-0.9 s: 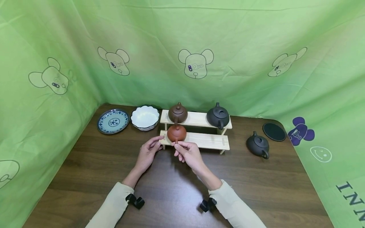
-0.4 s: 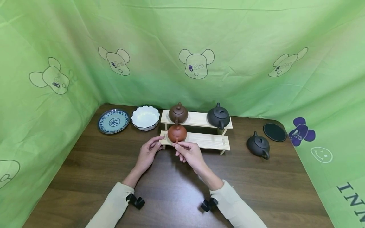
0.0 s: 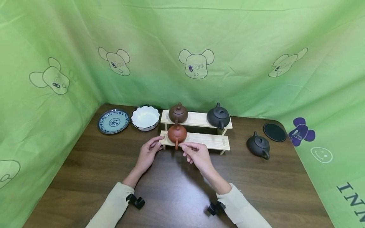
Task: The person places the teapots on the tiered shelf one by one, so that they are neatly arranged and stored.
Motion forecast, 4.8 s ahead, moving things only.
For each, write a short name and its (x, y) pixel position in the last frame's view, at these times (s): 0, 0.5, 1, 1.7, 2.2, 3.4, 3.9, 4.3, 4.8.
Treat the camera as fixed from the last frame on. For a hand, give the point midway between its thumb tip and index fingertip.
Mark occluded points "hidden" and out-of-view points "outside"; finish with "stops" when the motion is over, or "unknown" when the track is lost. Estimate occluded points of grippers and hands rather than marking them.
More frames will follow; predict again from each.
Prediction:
right hand: (183, 147) (193, 149) (210, 151) (232, 153) (248, 153) (273, 156) (272, 159) (267, 160) (259, 157)

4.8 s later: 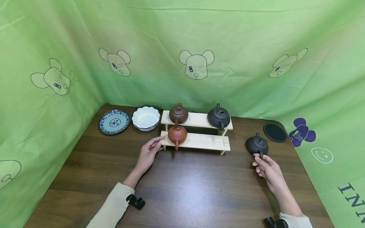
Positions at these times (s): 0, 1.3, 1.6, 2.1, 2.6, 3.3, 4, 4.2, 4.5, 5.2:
black clay teapot: (257, 146) (257, 146) (254, 146) (251, 146) (243, 148) (230, 151) (222, 149) (220, 148) (219, 145) (217, 141)
right hand: (259, 158) (259, 156) (257, 158) (253, 160) (246, 163) (233, 167) (225, 165) (223, 162) (222, 158) (219, 154)

